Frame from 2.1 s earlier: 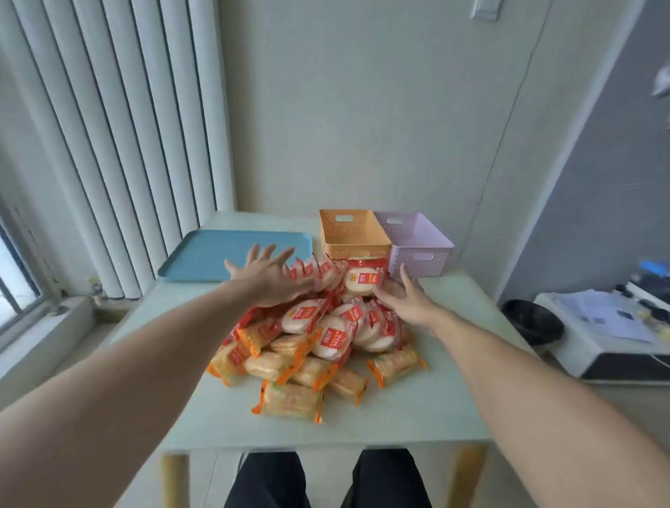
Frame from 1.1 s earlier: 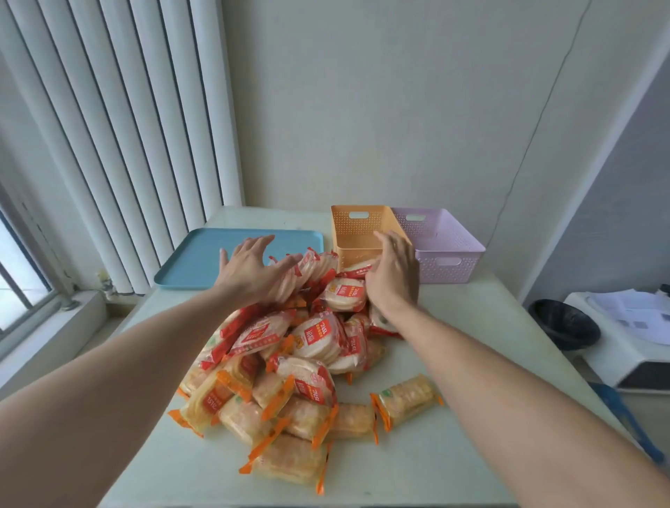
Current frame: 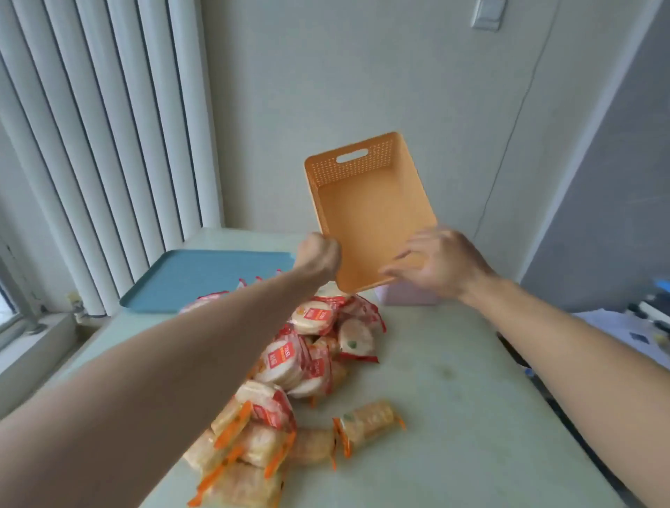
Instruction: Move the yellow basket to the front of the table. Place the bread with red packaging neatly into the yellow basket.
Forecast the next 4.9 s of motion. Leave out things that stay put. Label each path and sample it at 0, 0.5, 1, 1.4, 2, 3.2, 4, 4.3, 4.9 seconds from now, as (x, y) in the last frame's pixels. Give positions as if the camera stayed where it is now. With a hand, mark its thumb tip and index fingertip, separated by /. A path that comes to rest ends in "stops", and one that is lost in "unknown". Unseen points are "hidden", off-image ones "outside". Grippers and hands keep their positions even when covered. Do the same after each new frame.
yellow plastic basket: (371, 209) (494, 389) (427, 389) stops
bunch of red-wrapped bread packets: (266, 301) (266, 301) (266, 301) (255, 303) (249, 273) (413, 382) stops
handful of red-wrapped bread packets: (293, 362) (293, 362) (293, 362) (293, 362) (293, 362) (293, 362) (281, 364) (307, 311) (426, 358)
red-wrapped bread packet: (225, 363) (225, 363) (225, 363) (225, 363) (225, 363) (225, 363) (230, 317) (243, 266) (404, 322)
left hand: (325, 250)/(337, 258) (430, 385)/(432, 400) (327, 287)/(325, 286) (264, 336)/(236, 289) (264, 298)/(255, 265) (325, 305)/(318, 290) (228, 340)/(216, 337) (242, 281)/(242, 275) (408, 334)/(388, 306)
right hand: (379, 268)/(393, 258) (541, 349)/(538, 356) (439, 307)/(438, 292) (266, 314)/(284, 268) (262, 300)/(259, 265) (344, 339)/(332, 286) (300, 375)/(268, 343) (312, 328)/(309, 291) (447, 345)/(454, 300)

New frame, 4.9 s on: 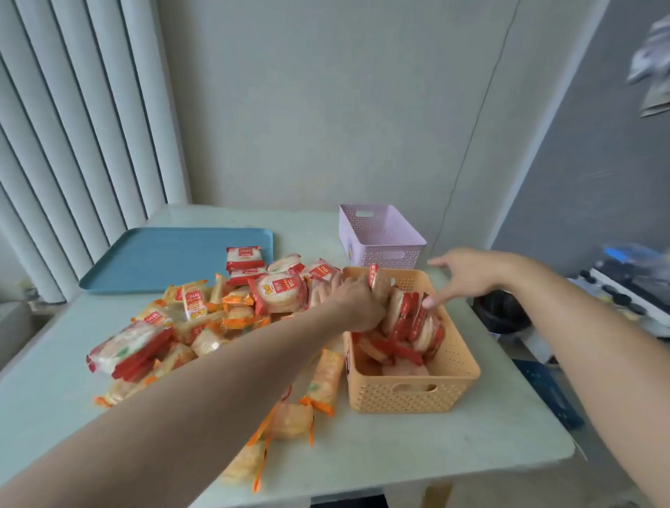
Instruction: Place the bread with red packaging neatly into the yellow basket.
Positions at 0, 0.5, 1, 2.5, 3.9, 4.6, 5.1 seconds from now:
red-wrapped bread packet: (379, 287) (364, 306) (364, 306) (364, 306) hidden hidden hidden
red-wrapped bread packet: (280, 291) (287, 288) (268, 236) (195, 213) (283, 189) (373, 255) (377, 267)
pair of red-wrapped bread packets: (322, 283) (320, 290) (315, 287) (294, 245) (381, 281) (346, 312) (346, 312)
stack of red-wrapped bread packets: (245, 264) (245, 264) hidden (212, 246) (317, 224) (348, 346) (348, 346)
left hand: (383, 297)/(364, 273) (298, 303)/(284, 271) (281, 263)/(265, 250) (213, 238)/(207, 235) (322, 210)/(283, 200) (393, 277)/(353, 252) (403, 277)/(359, 249)
right hand: (420, 306)/(426, 263) (325, 307)/(310, 252) (313, 292)/(327, 272) (285, 239)/(301, 245) (373, 280)/(377, 247) (408, 295)/(406, 284) (392, 276)/(391, 264)

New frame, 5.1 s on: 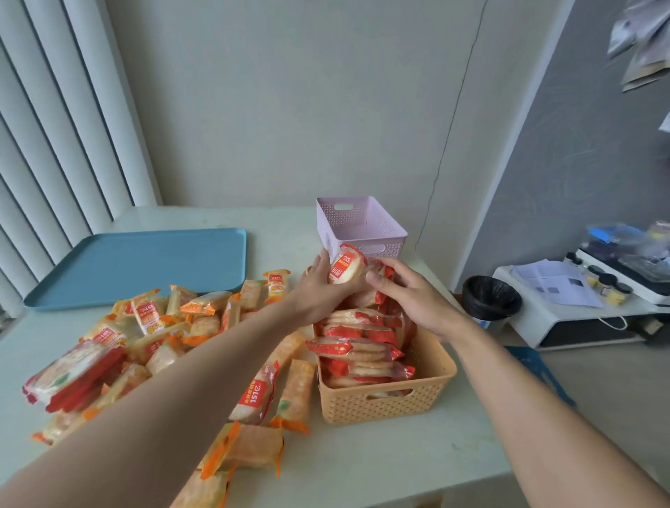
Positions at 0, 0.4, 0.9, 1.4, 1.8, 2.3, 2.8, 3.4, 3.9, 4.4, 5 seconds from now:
red-wrapped bread packet: (347, 266) (313, 267) (308, 266) (294, 236) (298, 251) (302, 270) (303, 271) (303, 271) (303, 271) (310, 272) hidden
red-wrapped bread packet: hidden hidden hidden (316, 278) (314, 282) (311, 286) (330, 243) (304, 235) (338, 216) (346, 267) (309, 268)
left hand: (377, 276)/(332, 246) (338, 294)/(309, 246) (307, 239)/(308, 243) (293, 237)/(298, 226) (293, 248)/(303, 227) (303, 270)/(313, 263) (291, 213)/(300, 223) (282, 217)/(297, 209) (306, 241)/(301, 226) (305, 268)/(309, 257) (289, 281)/(291, 266)
right hand: (365, 274)/(366, 260) (312, 260)/(330, 247) (300, 263)/(317, 269) (306, 270)/(316, 260) (307, 273)/(328, 281) (308, 279)/(309, 291) (333, 214)/(332, 235) (317, 235)/(307, 239) (341, 219)/(344, 205) (347, 271)/(352, 254) (307, 290)/(295, 281)

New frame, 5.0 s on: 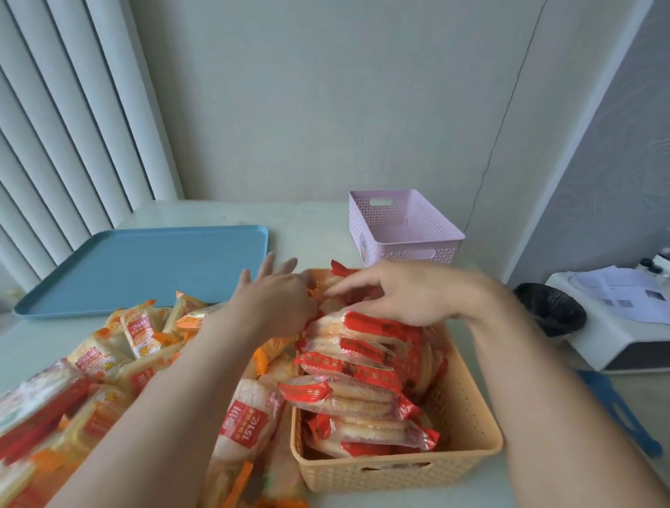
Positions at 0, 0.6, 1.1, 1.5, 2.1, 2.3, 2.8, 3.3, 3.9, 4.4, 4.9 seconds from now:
red-wrapped bread packet: hidden hidden (306, 217) (331, 227) (353, 266) (347, 282) (336, 275) (355, 245) (361, 278) (349, 279) (347, 286)
red-wrapped bread packet: (343, 281) (355, 282) (367, 262) (430, 201) (408, 263) (408, 264) (420, 248) (409, 238) (398, 256) (395, 277) (386, 287)
left hand: (316, 295)/(319, 274) (318, 288)/(307, 291) (262, 191)/(270, 208) (295, 212)/(300, 216) (380, 233)/(378, 234) (368, 253)/(356, 255) (345, 277)/(344, 261) (359, 253)/(358, 240) (362, 288)/(353, 283) (351, 303)/(355, 270) (319, 305)/(353, 251)
right hand: (340, 312)/(323, 297) (351, 324)/(326, 296) (367, 256)/(369, 235) (439, 183)/(445, 180) (407, 254)/(415, 243) (408, 256)/(414, 236) (429, 238)/(424, 224) (416, 231)/(418, 212) (406, 251)/(406, 228) (406, 282)/(400, 263) (403, 296)/(394, 286)

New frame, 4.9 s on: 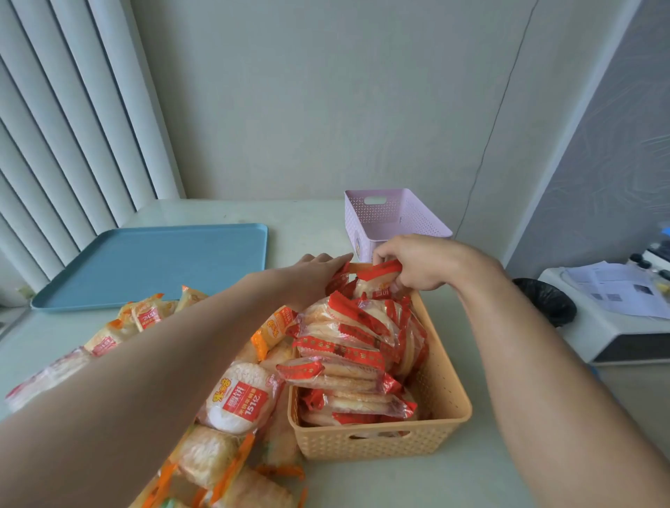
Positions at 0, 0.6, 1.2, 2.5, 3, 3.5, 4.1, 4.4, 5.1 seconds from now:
stack of red-wrapped bread packets: (348, 388) (348, 388) (348, 388) (341, 345) (348, 294) (345, 336) hidden hidden hidden
red-wrapped bread packet: hidden hidden hidden hidden hidden hidden (338, 306) (351, 288) (354, 273)
left hand: (316, 298)/(347, 248) (324, 285)/(347, 249) (349, 285)/(351, 257) (321, 391)/(327, 278) (339, 282)/(318, 208) (329, 363)/(341, 299) (295, 239)/(327, 268) (331, 271)/(325, 296) (329, 259)/(339, 251)
right hand: (393, 289)/(384, 280) (374, 299)/(376, 273) (371, 296)/(377, 294) (324, 380)/(312, 299) (336, 299)/(338, 213) (351, 371)/(328, 309) (359, 282)/(351, 280) (370, 268)/(362, 268) (380, 273)/(374, 266)

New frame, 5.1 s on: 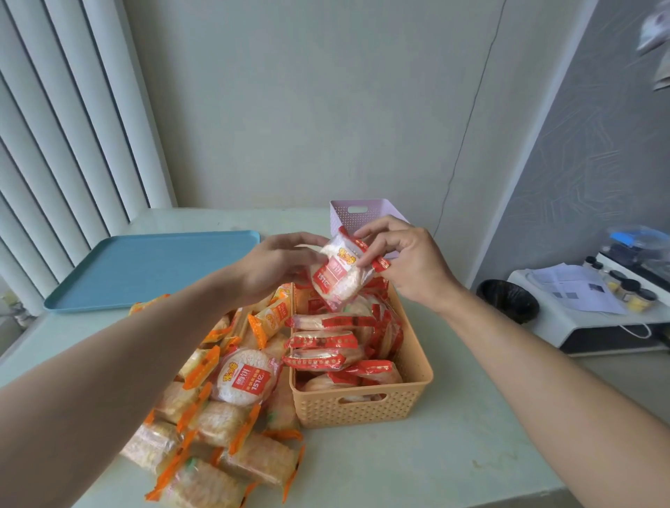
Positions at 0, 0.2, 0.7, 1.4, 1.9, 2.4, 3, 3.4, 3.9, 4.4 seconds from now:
red-wrapped bread packet: (341, 269) (343, 266) (330, 287) (329, 283) (322, 285) hidden hidden hidden hidden hidden
red-wrapped bread packet: hidden hidden (335, 317) (356, 309) (354, 244) (360, 258) (368, 257) (359, 276) (359, 286) (350, 278)
red-wrapped bread packet: hidden hidden hidden hidden hidden hidden hidden hidden (326, 289) (326, 246)
left hand: (320, 259)/(328, 253) (325, 273)/(326, 258) (314, 274)/(339, 251) (300, 276)/(312, 279) (330, 217)/(340, 251) (354, 248)/(345, 243) (341, 277)/(337, 257) (320, 295)/(324, 300) (322, 291)/(319, 286) (308, 249)/(297, 241)
right hand: (362, 270)/(357, 263) (383, 253)/(360, 251) (348, 302)/(351, 298) (353, 316)/(349, 303) (365, 252)/(369, 237) (361, 265)/(365, 234) (368, 252)/(363, 228) (362, 274)/(368, 262) (374, 295)/(384, 282) (382, 286)/(359, 288)

